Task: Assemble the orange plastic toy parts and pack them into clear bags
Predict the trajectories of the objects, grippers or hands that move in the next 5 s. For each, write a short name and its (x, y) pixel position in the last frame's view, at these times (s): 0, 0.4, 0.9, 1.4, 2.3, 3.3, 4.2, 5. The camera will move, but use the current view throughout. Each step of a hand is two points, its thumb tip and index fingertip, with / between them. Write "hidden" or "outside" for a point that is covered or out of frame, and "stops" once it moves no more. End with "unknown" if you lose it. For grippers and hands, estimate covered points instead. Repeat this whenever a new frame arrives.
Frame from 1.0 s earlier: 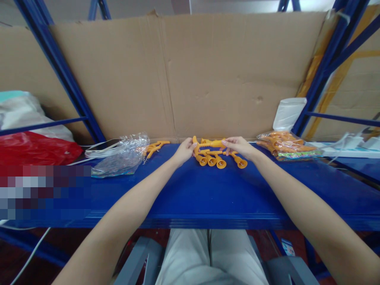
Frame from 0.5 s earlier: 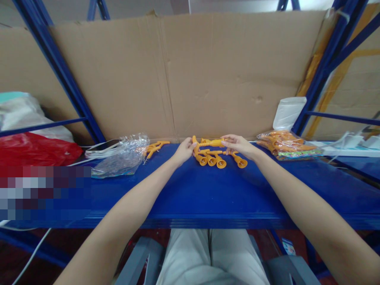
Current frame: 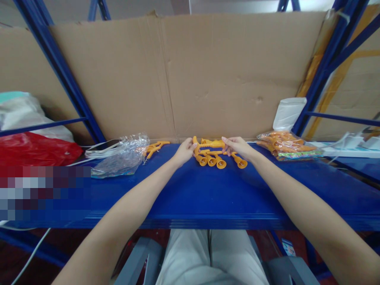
orange plastic toy horn: (208, 144) (208, 144) (208, 144) (208, 144) (209, 145) (207, 145) (204, 145) (184, 159)
left hand: (197, 144)/(197, 144) (196, 143)/(197, 143) (197, 143)/(197, 143) (197, 142)/(197, 143) (199, 143)/(198, 143) (197, 143)/(197, 144) (193, 142)/(194, 144) (181, 151)/(177, 156)
right hand: (220, 137)/(224, 147) (220, 144)/(220, 144) (220, 136)/(222, 147) (218, 139)/(222, 147) (220, 136)/(222, 148) (219, 144)/(218, 145) (227, 139)/(225, 140) (230, 145)/(228, 147)

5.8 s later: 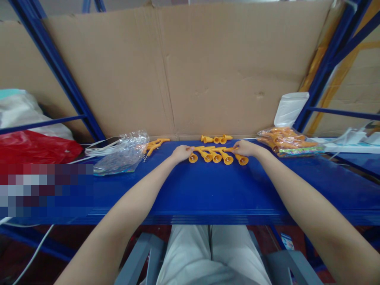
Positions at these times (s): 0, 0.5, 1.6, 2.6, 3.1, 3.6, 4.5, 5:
orange plastic toy horn: (192, 154) (195, 151) (199, 149) (215, 147) stops
orange plastic toy horn: (205, 154) (205, 154) (208, 151) (226, 149) stops
orange plastic toy horn: (214, 155) (214, 155) (217, 151) (235, 149) stops
orange plastic toy horn: (225, 156) (225, 156) (227, 152) (245, 150) stops
orange plastic toy horn: (240, 158) (238, 157) (238, 156) (255, 155) stops
clear bag with colorful header: (122, 155) (122, 155) (122, 155) (122, 155) (112, 150) (101, 144) (85, 121) (72, 92)
left hand: (194, 148)/(192, 149) (194, 148)/(195, 146) (205, 152)/(203, 148) (191, 132)/(189, 130) unknown
right hand: (232, 152)/(233, 154) (233, 150)/(233, 151) (230, 148)/(233, 150) (241, 144)/(248, 143) (239, 145)/(245, 146) (239, 145)/(244, 146) (122, 177)/(124, 175) (127, 172)/(126, 168)

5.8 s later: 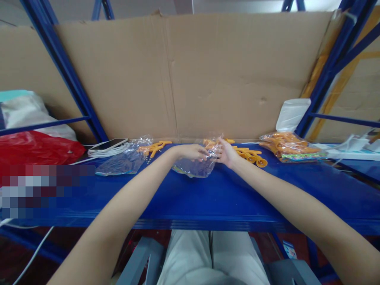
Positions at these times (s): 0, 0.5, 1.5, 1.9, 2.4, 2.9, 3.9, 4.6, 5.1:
orange plastic toy horn: (218, 151) (218, 151) (218, 151) (218, 151) (218, 151) (218, 152) (212, 142) (223, 145) (216, 151)
clear bag with colorful header: (196, 161) (201, 162) (191, 164) (191, 161) (190, 157) stops
left hand: (206, 159)/(211, 158) (194, 150)/(191, 143) (191, 144)/(196, 142) (202, 159)/(216, 155) (207, 163)/(215, 159) (208, 162)/(217, 160) (209, 162)/(213, 162) (202, 154)/(205, 154) (207, 155)/(209, 155)
right hand: (218, 139)/(213, 145) (218, 149)/(217, 148) (216, 161)/(219, 162) (217, 157)/(219, 156) (216, 166)/(222, 166) (221, 156)/(216, 150) (217, 145)/(217, 144) (230, 143)/(228, 140) (222, 152)/(218, 147)

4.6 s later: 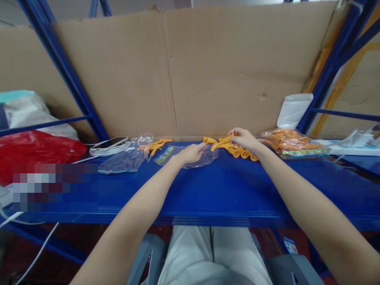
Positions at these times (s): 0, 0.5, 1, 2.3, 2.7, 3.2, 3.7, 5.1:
orange plastic toy horn: (223, 142) (216, 148) (216, 151) (216, 155) (214, 155) (201, 157) (199, 156) (193, 154)
clear bag with colorful header: (186, 156) (188, 156) (189, 156) (195, 159) (196, 160) stops
left hand: (202, 151)/(205, 151) (207, 153)/(209, 153) (206, 152)/(208, 153) (211, 155)/(213, 155) (212, 154)/(214, 155) (216, 155)/(217, 155) (216, 154)/(217, 155) (211, 155)/(203, 150)
right hand: (230, 140)/(228, 137) (222, 149)/(218, 145) (217, 153)/(216, 149) (217, 157)/(218, 157) (216, 159)/(215, 158) (216, 158)/(214, 157) (217, 157)/(213, 155) (214, 159)/(202, 161)

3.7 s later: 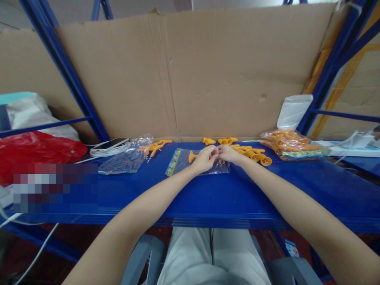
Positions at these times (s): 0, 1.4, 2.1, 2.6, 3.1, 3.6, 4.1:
orange plastic toy horn: (198, 157) (193, 155) (191, 151) (191, 150) (187, 152) stops
left hand: (215, 155)/(216, 156) (211, 156)/(203, 150) (205, 155)/(195, 149) (203, 153)/(201, 147) (203, 152)/(199, 146) unknown
right hand: (216, 158)/(212, 156) (213, 160)/(202, 161) (217, 154)/(204, 152) (217, 155)/(211, 157) (209, 157)/(201, 158) (209, 158)/(204, 159) (231, 144)/(225, 146)

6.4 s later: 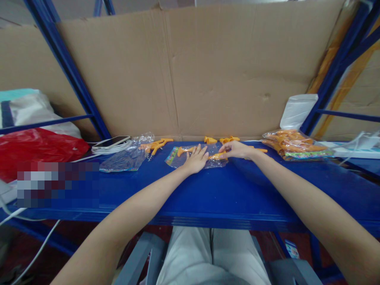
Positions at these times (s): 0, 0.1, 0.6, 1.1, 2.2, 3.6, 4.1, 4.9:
orange plastic toy horn: (221, 156) (219, 155) (216, 156) (211, 161) (196, 160) hidden (195, 163) (187, 165)
right hand: (220, 157)/(218, 154) (218, 156)/(217, 154) (217, 160)/(218, 157) (215, 167)/(215, 164) (209, 162)/(215, 159) (203, 163)/(206, 163) (205, 163)/(207, 163) (201, 164)/(200, 161)

